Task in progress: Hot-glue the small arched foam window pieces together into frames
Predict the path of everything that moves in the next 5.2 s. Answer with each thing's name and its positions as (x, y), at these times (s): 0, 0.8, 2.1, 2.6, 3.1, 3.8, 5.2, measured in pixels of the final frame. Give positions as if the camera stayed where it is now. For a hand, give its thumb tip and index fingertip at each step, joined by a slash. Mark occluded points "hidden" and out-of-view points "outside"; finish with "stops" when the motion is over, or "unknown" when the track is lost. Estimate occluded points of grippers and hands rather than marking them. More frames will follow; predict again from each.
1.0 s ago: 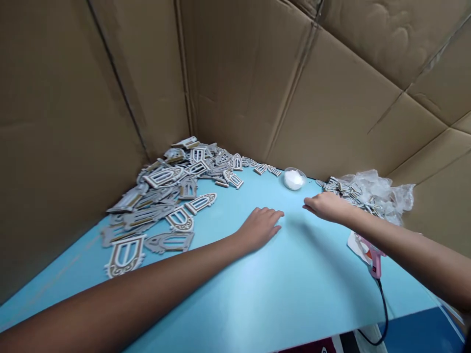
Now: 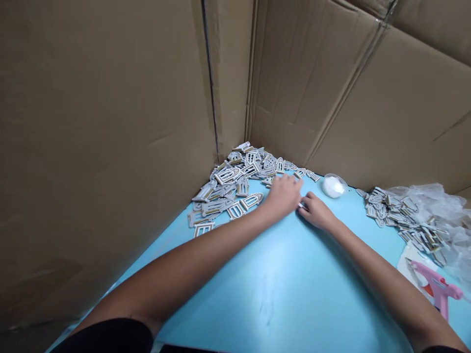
small arched foam window piece: hidden (315, 221) (327, 219) stops
small arched foam window piece: hidden hidden hidden (333, 226) (329, 225) stops
left hand: (297, 195)/(297, 190) (301, 222)/(308, 205) (306, 225)/(308, 219) (309, 229)/(316, 227) (309, 228)/(311, 226) (311, 226)/(309, 228) (285, 234)/(282, 233)

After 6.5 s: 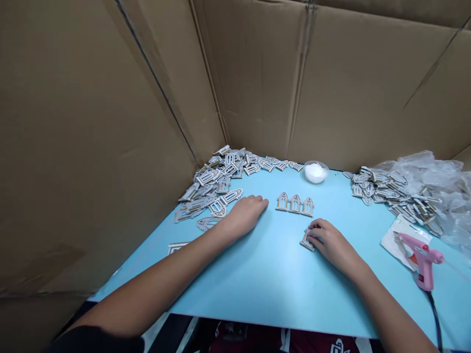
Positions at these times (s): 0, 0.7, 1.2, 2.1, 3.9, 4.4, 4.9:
small arched foam window piece: (177, 247) (177, 247) (228, 248) (278, 219) (267, 227) (267, 227) (271, 230)
small arched foam window piece: (308, 239) (294, 227) stops
left hand: (262, 209)/(263, 213) (253, 206)/(260, 210) (220, 257)/(230, 241) (284, 240)/(286, 230) (321, 271)/(316, 267) unknown
right hand: (310, 237)/(306, 242) (308, 237)/(304, 235) (307, 238)/(303, 236) (303, 239)/(300, 235) (282, 219)/(279, 219) (225, 258)/(237, 247) (232, 327)/(241, 338)

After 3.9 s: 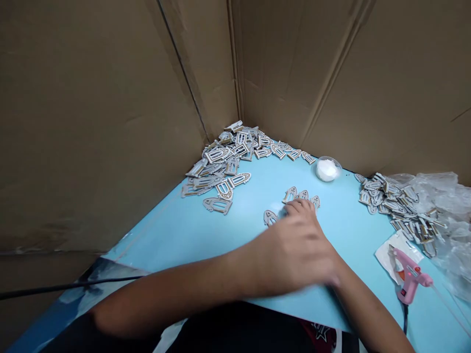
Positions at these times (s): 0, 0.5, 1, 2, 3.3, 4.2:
small arched foam window piece: (271, 219) (271, 219) (274, 223) (282, 216) hidden hidden
right hand: (285, 215)/(282, 213) (227, 243)/(239, 233) (227, 302)/(234, 312) (330, 215)/(326, 219) (325, 238)/(321, 229) (330, 212)/(330, 209)

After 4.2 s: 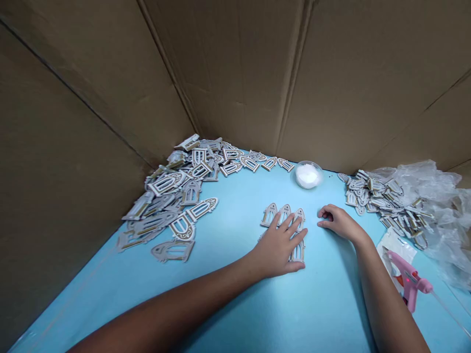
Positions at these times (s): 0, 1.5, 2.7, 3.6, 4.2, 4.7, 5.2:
thin translucent white sheets: hidden hidden hidden (277, 206) (268, 204) stops
left hand: (305, 268)/(305, 232) (307, 266)/(308, 232) (305, 266)/(309, 233) (284, 205)/(285, 201) (270, 196)/(266, 201) (271, 200)/(268, 205) (278, 210)/(272, 210)
right hand: (318, 224)/(318, 220) (314, 171)/(314, 171) (312, 162)/(312, 162) (284, 208)/(284, 194) (274, 213)/(275, 213) (271, 220)/(269, 220) (276, 208)/(280, 207)

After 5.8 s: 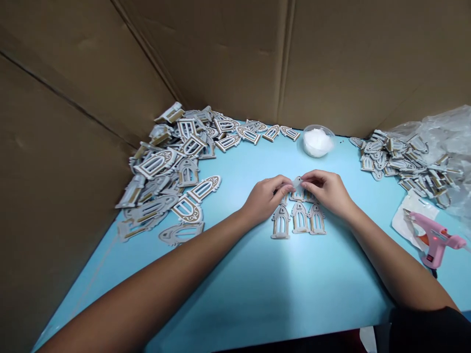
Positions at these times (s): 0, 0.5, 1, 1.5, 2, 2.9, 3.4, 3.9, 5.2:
thin translucent white sheets: (293, 184) (292, 186) (290, 188) (290, 187) (290, 187) (291, 187) (303, 196) (284, 217) (284, 219)
left hand: (291, 186)/(293, 189) (290, 186)/(291, 190) (290, 184)/(290, 190) (290, 184)/(293, 187) (291, 184)/(292, 188) (292, 186)/(290, 189) (303, 193)/(300, 197) (285, 217)/(283, 222) (279, 220)/(283, 223)
right hand: (302, 184)/(298, 183) (300, 191)/(300, 189) (306, 181)/(312, 182) (316, 188)/(316, 186) (317, 189)/(312, 186) (315, 194)/(320, 193) (310, 200)/(310, 198) (303, 218)/(302, 219) (304, 222)/(306, 222)

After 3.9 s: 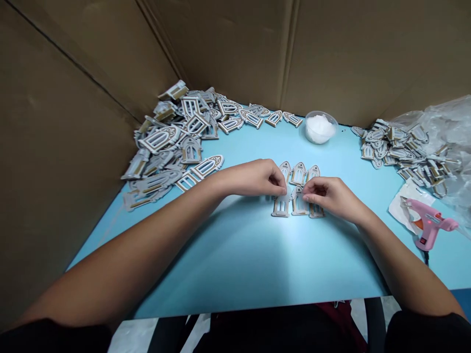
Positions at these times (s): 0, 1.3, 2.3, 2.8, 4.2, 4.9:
thin translucent white sheets: (284, 194) (284, 197) (294, 193) hidden hidden hidden
left hand: (286, 193)/(283, 199) (279, 198)/(283, 202) (288, 197)/(289, 197) (303, 205)/(298, 208) (306, 214)/(312, 200) (307, 219)/(312, 207)
right hand: (302, 197)/(302, 198) (303, 203)/(305, 201) (300, 202)/(306, 200) (334, 141)/(329, 145) (327, 196)/(319, 188) (317, 202)/(309, 201)

